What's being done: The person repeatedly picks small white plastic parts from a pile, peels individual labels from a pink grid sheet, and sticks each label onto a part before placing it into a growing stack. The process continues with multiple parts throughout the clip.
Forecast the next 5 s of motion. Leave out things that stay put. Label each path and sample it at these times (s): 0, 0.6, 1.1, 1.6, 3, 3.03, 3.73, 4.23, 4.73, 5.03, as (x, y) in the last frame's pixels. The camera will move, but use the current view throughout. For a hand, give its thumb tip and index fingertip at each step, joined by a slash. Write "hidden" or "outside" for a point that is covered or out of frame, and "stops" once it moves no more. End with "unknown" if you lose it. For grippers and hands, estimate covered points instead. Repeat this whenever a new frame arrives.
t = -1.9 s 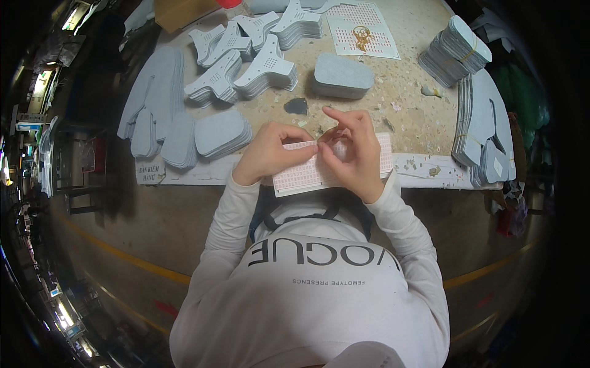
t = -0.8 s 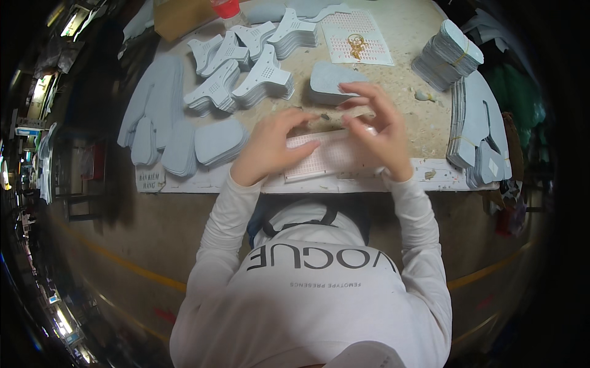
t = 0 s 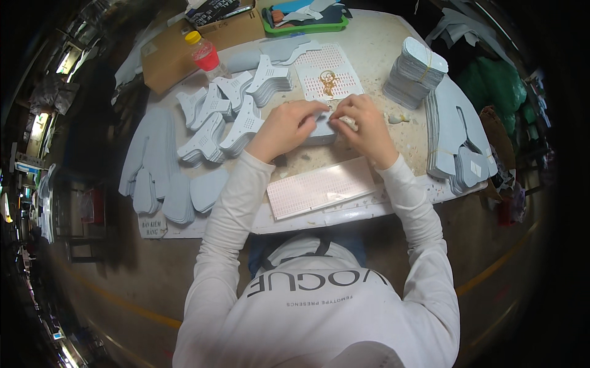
small stack of grey rounded pieces: hidden hidden hidden hidden hidden hidden hidden hidden (340, 106) (362, 116)
left hand: (323, 128)/(325, 104) (319, 128)/(323, 111) (321, 131)/(322, 112) (316, 127)/(322, 122) (320, 131)/(321, 115) (319, 129)/(322, 114) (321, 133)/(321, 114) (316, 132)/(320, 109) (299, 155)/(294, 132) (282, 197)/(279, 182)
right hand: (338, 120)/(338, 116) (340, 118)/(329, 100) (340, 114)/(335, 98) (332, 122)/(325, 101) (337, 124)/(335, 118) (339, 120)/(336, 113) (341, 114)/(327, 72) (339, 109)/(334, 86) (359, 106)/(356, 92) (380, 116)/(381, 102)

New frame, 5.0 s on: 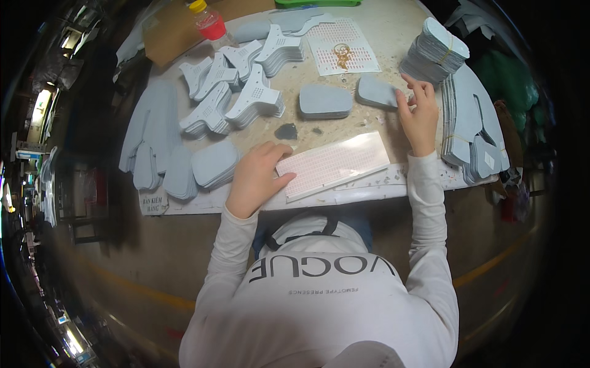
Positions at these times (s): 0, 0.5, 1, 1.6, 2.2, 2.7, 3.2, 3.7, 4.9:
left hand: (291, 172)/(288, 156) (293, 157)/(292, 154) (296, 158)/(294, 155) (288, 155)/(290, 154) (291, 156)/(293, 158) (287, 145)/(280, 133) (335, 115)/(334, 89) (332, 108)/(338, 89) (335, 111)/(337, 95)
right hand: (396, 94)/(398, 80) (319, 154)/(316, 144) (316, 159)/(315, 147) (316, 153)/(313, 115) (311, 157)/(296, 128) (331, 135)/(326, 106) (346, 100)/(349, 96) (351, 95)/(349, 88) (354, 96)/(344, 63)

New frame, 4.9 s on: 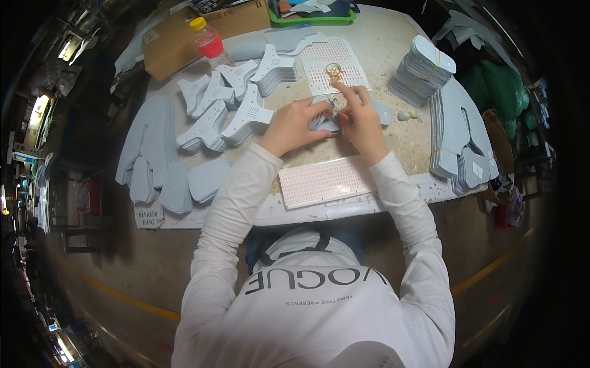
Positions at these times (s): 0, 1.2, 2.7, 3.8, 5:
left hand: (326, 129)/(329, 114) (324, 130)/(329, 115) (291, 162)/(290, 162) (322, 132)/(320, 113) (319, 134)/(322, 116)
right hand: (345, 115)/(335, 83) (340, 114)/(330, 82) (305, 166)/(306, 158) (344, 114)/(344, 108) (337, 121)/(333, 109)

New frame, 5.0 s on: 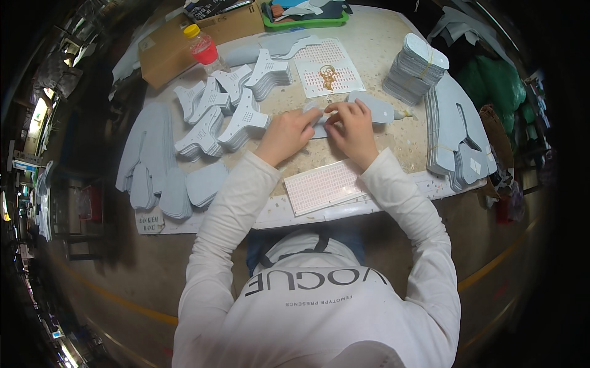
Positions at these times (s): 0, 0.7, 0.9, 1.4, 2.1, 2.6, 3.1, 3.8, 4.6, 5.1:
stack of grey rounded pieces: (319, 123) (310, 100) (316, 95) (335, 116) (328, 113) (313, 92) (315, 89) (336, 120) (395, 100) (397, 100)
small stack of grey rounded pieces: (374, 108) (365, 116) (352, 127) hidden hidden hidden hidden hidden hidden hidden
yellow rubber band: hidden hidden hidden hidden (333, 72) (355, 77) (322, 122) (338, 118) (394, 97) (400, 98)
left hand: (315, 136)/(317, 118) (305, 103)/(300, 90) (317, 101)/(308, 89) (340, 132)/(317, 88) (331, 132)/(313, 99) (311, 102)/(313, 91) (307, 97)/(309, 88) (329, 124)/(315, 97) (166, 180)/(165, 175) (209, 200)/(205, 204)
right hand: (332, 123)/(328, 110) (360, 123)/(363, 100) (353, 141)/(347, 109) (364, 88)/(340, 85) (336, 72)/(332, 67) (360, 62)/(349, 53) (335, 149)/(315, 102) (352, 118)/(353, 96) (409, 91)/(417, 83) (219, 164)/(226, 156)

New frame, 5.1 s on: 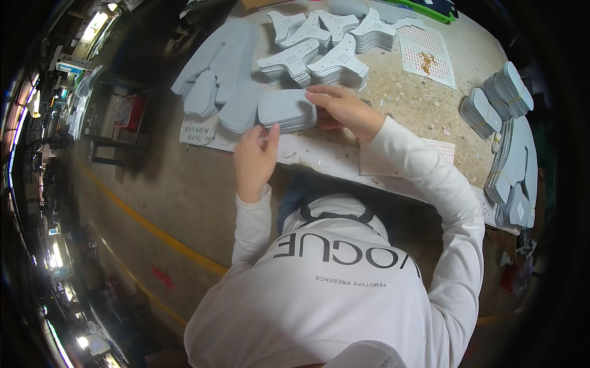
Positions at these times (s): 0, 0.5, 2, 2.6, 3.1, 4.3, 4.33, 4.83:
pink grid label sheet: (406, 158) (406, 158) (406, 158) (405, 156) (365, 144) (364, 153) (365, 151) (367, 149)
stack of grey rounded pieces: (287, 109) (319, 109) (407, 99) stops
left hand: (274, 127)/(266, 131) (296, 118)/(293, 109) (412, 80)/(413, 70) (373, 143)/(373, 133) (390, 161)/(388, 148) (377, 144)/(374, 137) (376, 143)/(373, 137) (378, 139)/(374, 136)
right hand: (302, 94)/(306, 91) (331, 104)/(333, 93) (315, 164)/(326, 151) (362, 171)/(365, 160) (406, 133)/(405, 118) (392, 150)/(394, 142) (393, 149)/(393, 143) (406, 148)/(409, 140)

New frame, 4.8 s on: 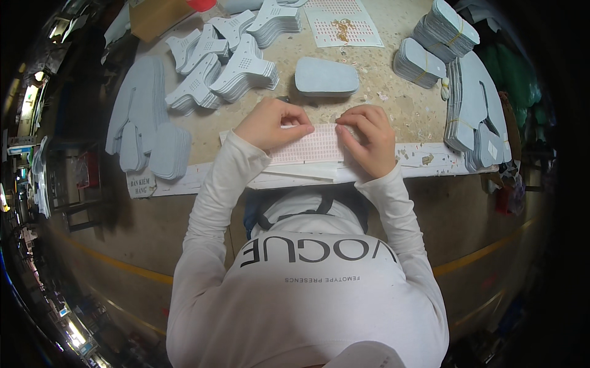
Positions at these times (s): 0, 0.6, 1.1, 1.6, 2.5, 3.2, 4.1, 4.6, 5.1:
pink grid label sheet: (300, 146) (301, 149) (298, 151) (308, 136) stops
left hand: (309, 131)/(304, 129) (312, 134)/(309, 132) (314, 136)/(313, 133) (330, 89)/(334, 67) (335, 92)/(338, 61) (336, 91)/(337, 66) (333, 88)/(336, 71) (335, 91)/(337, 71) (329, 84)/(338, 71)
right hand: (342, 130)/(343, 121) (336, 133)/(333, 107) (330, 137)/(319, 110) (358, 83)/(358, 76) (360, 68)/(363, 65) (352, 80)/(347, 73) (355, 73)/(349, 42) (357, 76)/(348, 38) (361, 73)/(354, 35)

